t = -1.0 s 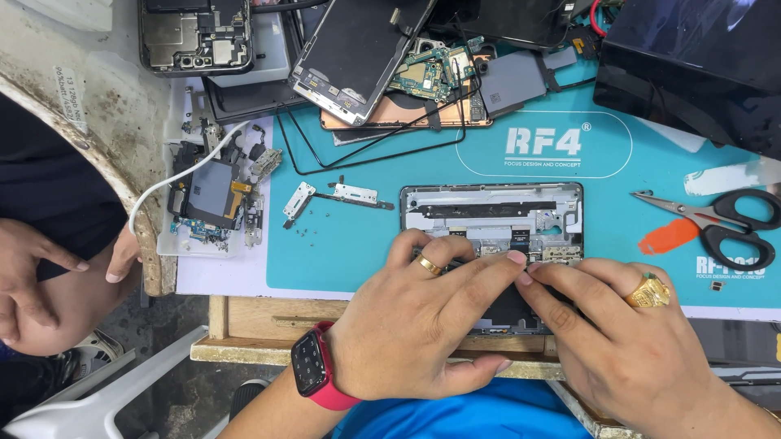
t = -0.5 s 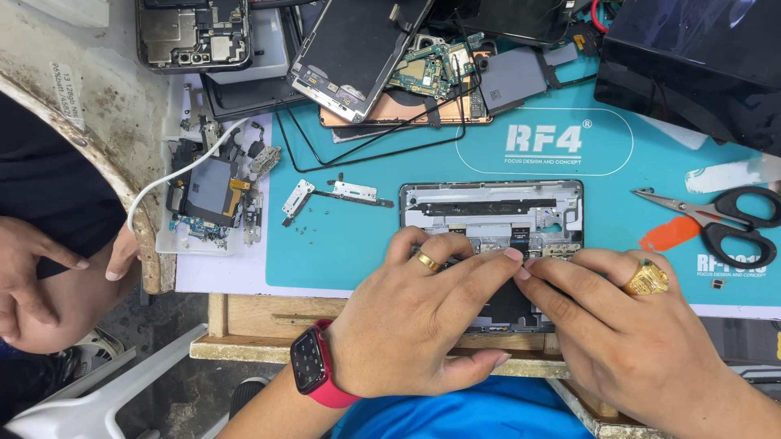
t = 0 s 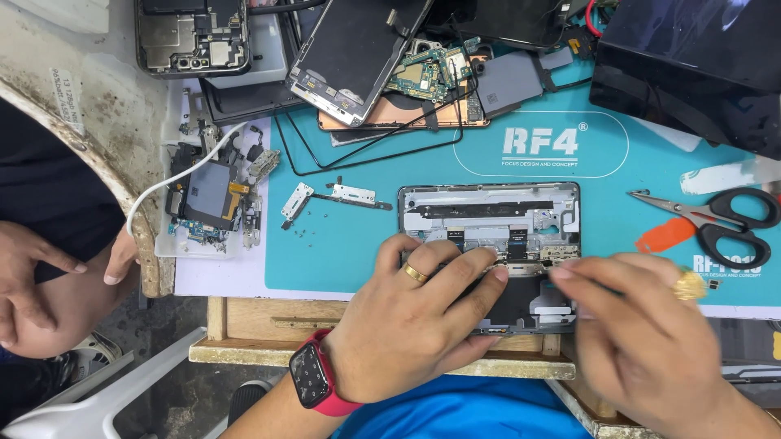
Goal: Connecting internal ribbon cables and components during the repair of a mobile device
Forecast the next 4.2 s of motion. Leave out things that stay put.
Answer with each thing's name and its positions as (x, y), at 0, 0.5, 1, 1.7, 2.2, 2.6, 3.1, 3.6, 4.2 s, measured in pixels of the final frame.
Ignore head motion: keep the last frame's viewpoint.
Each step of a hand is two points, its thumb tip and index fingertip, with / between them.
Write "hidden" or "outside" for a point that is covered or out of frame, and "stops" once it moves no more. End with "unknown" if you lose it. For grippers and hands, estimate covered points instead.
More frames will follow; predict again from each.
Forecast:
thin metal hinge bracket strip: (510, 267) (499, 267) (483, 265) (469, 263) stops
left hand: (499, 335)/(502, 270) (499, 332)/(496, 275) (440, 283)/(458, 253) (416, 255)/(432, 252) (430, 256)/(432, 269) (426, 264)/(440, 236) (407, 262)/(414, 245) (493, 336)/(492, 285) (514, 339)/(513, 270)
right hand: (589, 303)/(560, 281) (496, 352)/(507, 275) (493, 341)/(500, 271) (473, 339)/(484, 266) (477, 336)/(481, 270) (484, 335)/(477, 270) (488, 328)/(471, 268) (520, 344)/(527, 276) (683, 313)/(678, 275)

